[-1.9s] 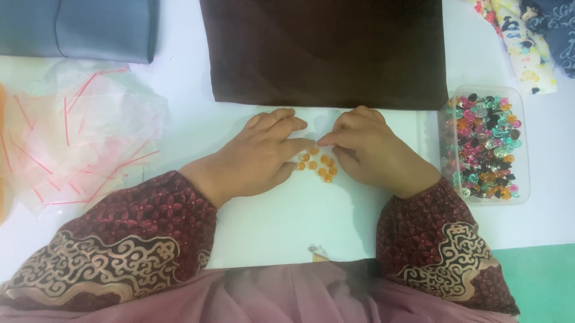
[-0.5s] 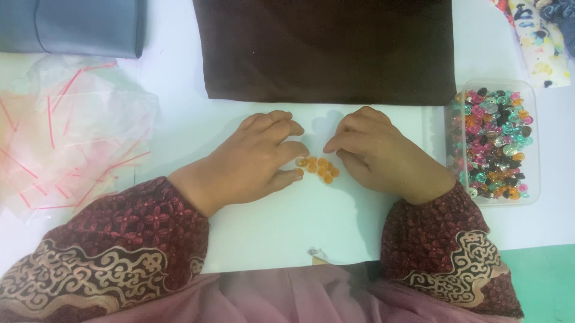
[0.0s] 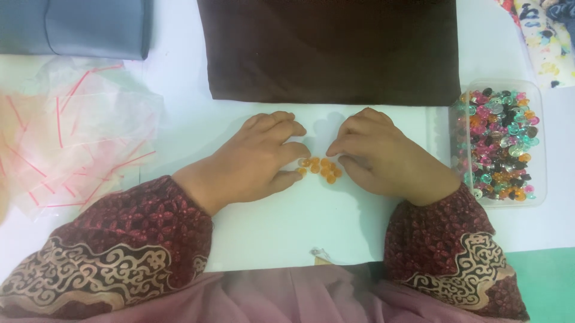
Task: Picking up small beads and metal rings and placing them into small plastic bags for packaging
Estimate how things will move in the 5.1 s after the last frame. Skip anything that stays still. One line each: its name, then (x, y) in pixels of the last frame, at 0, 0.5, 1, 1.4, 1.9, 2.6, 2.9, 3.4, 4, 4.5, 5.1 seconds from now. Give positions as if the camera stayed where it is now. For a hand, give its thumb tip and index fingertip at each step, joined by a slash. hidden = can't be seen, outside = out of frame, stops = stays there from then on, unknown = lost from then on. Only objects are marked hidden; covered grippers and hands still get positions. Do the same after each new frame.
left hand: (297, 173)/(303, 155) (292, 181)/(303, 156) (290, 181)/(303, 154) (291, 181)/(304, 154) (369, 214)/(397, 186) (439, 244)/(485, 215) (458, 241)/(486, 207) (279, 241)/(292, 202) (246, 253)/(247, 226) (247, 260)/(249, 226) (239, 279)/(243, 245)
right hand: (341, 158)/(336, 161) (343, 151)/(330, 163) (339, 160)/(333, 164) (338, 155)/(334, 159) (481, 180)/(475, 170) (536, 169)/(529, 158) (545, 172)/(545, 160) (349, 195)/(349, 192) (328, 174)/(327, 174) (337, 163)/(338, 160) (333, 171)/(333, 166)

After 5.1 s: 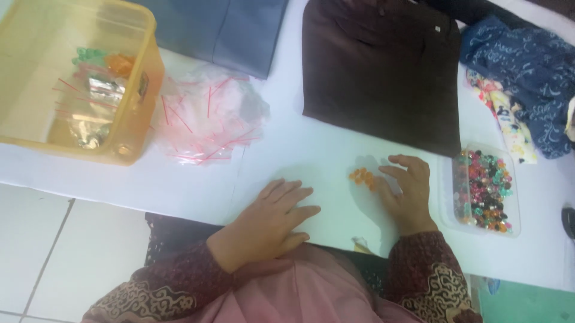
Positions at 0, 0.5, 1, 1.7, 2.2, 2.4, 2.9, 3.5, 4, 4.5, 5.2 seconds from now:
left hand: (307, 237)/(316, 209) (343, 232)/(364, 211) (359, 178)/(377, 161) (341, 187)/(357, 168) (339, 185)/(358, 169) (339, 183)/(358, 170) (345, 185)/(358, 159) (348, 190)/(362, 169) (349, 187)/(363, 175) (350, 193)/(362, 180) (351, 187)/(356, 178)
right hand: (380, 175)/(382, 171) (384, 158)/(385, 151) (394, 157)/(388, 153) (379, 163)/(372, 162) (387, 164)/(380, 166) (385, 177)/(378, 176) (375, 191)/(371, 167) (373, 192)/(368, 171) (376, 189)/(375, 177) (372, 189)/(373, 174) (366, 176)/(372, 172)

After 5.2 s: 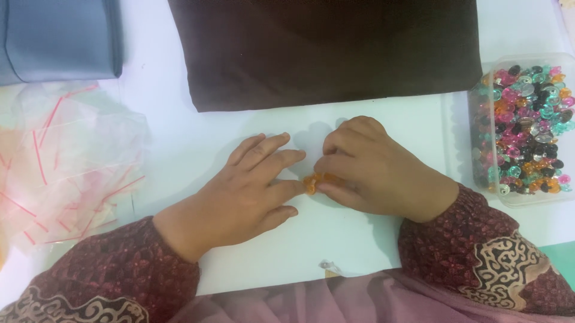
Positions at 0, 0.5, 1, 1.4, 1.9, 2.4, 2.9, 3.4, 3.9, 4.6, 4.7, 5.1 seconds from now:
left hand: (294, 209)/(301, 191) (324, 235)/(337, 204) (440, 249)/(482, 222) (466, 231)/(514, 200) (448, 220)/(486, 190) (275, 174)/(278, 169) (223, 124)/(242, 120) (274, 157)/(280, 157) (291, 178)/(292, 174) (275, 195)/(273, 180) (253, 225)/(252, 203) (131, 261)/(86, 228)
right hand: (315, 185)/(322, 178) (366, 215)/(379, 209) outside/(565, 172) (549, 172)/(545, 173) (537, 179)/(548, 185) (310, 172)/(323, 185) (300, 129)/(290, 129) (304, 146)/(298, 145) (327, 144)/(317, 146) (323, 134)/(319, 129) (321, 150)/(315, 146) (181, 196)/(161, 184)

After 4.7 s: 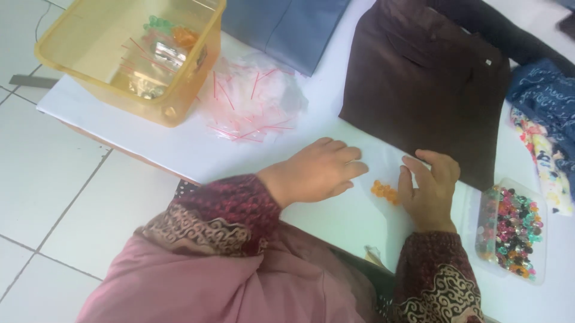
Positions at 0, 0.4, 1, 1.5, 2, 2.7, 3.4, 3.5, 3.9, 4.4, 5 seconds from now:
small clear zip bag with red seal: hidden hidden (258, 109) (367, 113) (424, 143) (414, 145) (418, 143) (419, 142) (413, 137) (411, 130) (416, 130)
left hand: (351, 184)/(359, 170) (261, 166)/(255, 131) (268, 170)/(259, 131) (314, 157)/(317, 111) (416, 144)/(414, 146) (401, 145)/(392, 145) (396, 143)/(403, 135) (395, 137)/(397, 137) (395, 123)/(397, 124) (401, 124)/(409, 97) (399, 118)/(403, 101)
right hand: (405, 165)/(406, 159) (314, 147)/(308, 134) (268, 116)/(258, 114) (382, 114)/(378, 110) (442, 147)/(451, 138) (422, 156)/(429, 149) (436, 149)/(435, 154) (439, 148)/(436, 154) (429, 151)/(418, 155) (431, 150)/(419, 152) (438, 149)/(424, 151)

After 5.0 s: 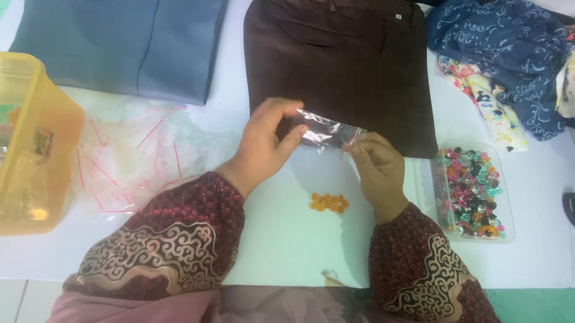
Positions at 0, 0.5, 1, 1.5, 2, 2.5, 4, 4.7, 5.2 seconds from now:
small clear zip bag with red seal: (328, 132) (327, 148) (325, 157) (320, 163) (291, 162) (297, 171) (296, 164) (287, 147) (306, 182)
orange bead: hidden hidden hidden hidden hidden (339, 198) (340, 182) (266, 157) hidden
orange bead: hidden hidden hidden hidden hidden hidden (351, 211) (352, 212) (339, 185)
left hand: (306, 125)/(301, 107) (323, 166)/(339, 128) (323, 169)/(329, 141) (325, 168)/(327, 145) (306, 180)/(299, 147) (311, 193)/(308, 156) (312, 187)/(309, 145) (302, 167)/(293, 128) (323, 201)/(319, 166)
right hand: (358, 145)/(345, 151) (336, 157)/(328, 161) (333, 159)/(326, 157) (322, 171)/(327, 161) (347, 206)/(334, 203) (344, 196)/(342, 198) (340, 186)/(341, 185) (350, 222)/(359, 211) (339, 185)/(342, 190)

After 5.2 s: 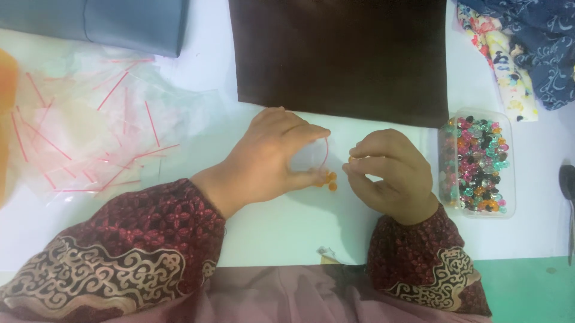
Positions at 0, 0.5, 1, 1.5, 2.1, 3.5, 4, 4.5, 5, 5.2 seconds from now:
small clear zip bag with red seal: (309, 155) (288, 98) (287, 101) (308, 151) (293, 125) (296, 135) (309, 160) (289, 118) (308, 155) (302, 145)
orange bead: hidden hidden (333, 174) (348, 157) hidden hidden hidden hidden hidden hidden
orange bead: hidden hidden hidden hidden hidden (322, 171) (340, 167) hidden hidden hidden
orange bead: hidden hidden hidden hidden hidden hidden hidden (322, 183) (338, 164) hidden
left hand: (328, 177)/(325, 137) (303, 125)/(287, 74) (304, 127)/(289, 74) (326, 183)/(323, 134) (309, 150)/(307, 103) (312, 163)/(314, 112) (325, 186)/(329, 144) (306, 143)/(301, 94) (323, 183)/(326, 136) (318, 166)/(322, 126)
right hand: (349, 160)/(353, 166) (330, 193)/(332, 175) (333, 173)/(340, 181) (348, 157)/(352, 153) (340, 155)/(344, 147) (324, 171)/(323, 176) (342, 165)/(342, 163) (317, 186)/(333, 184) (335, 164)/(343, 157) (344, 158)/(350, 145)

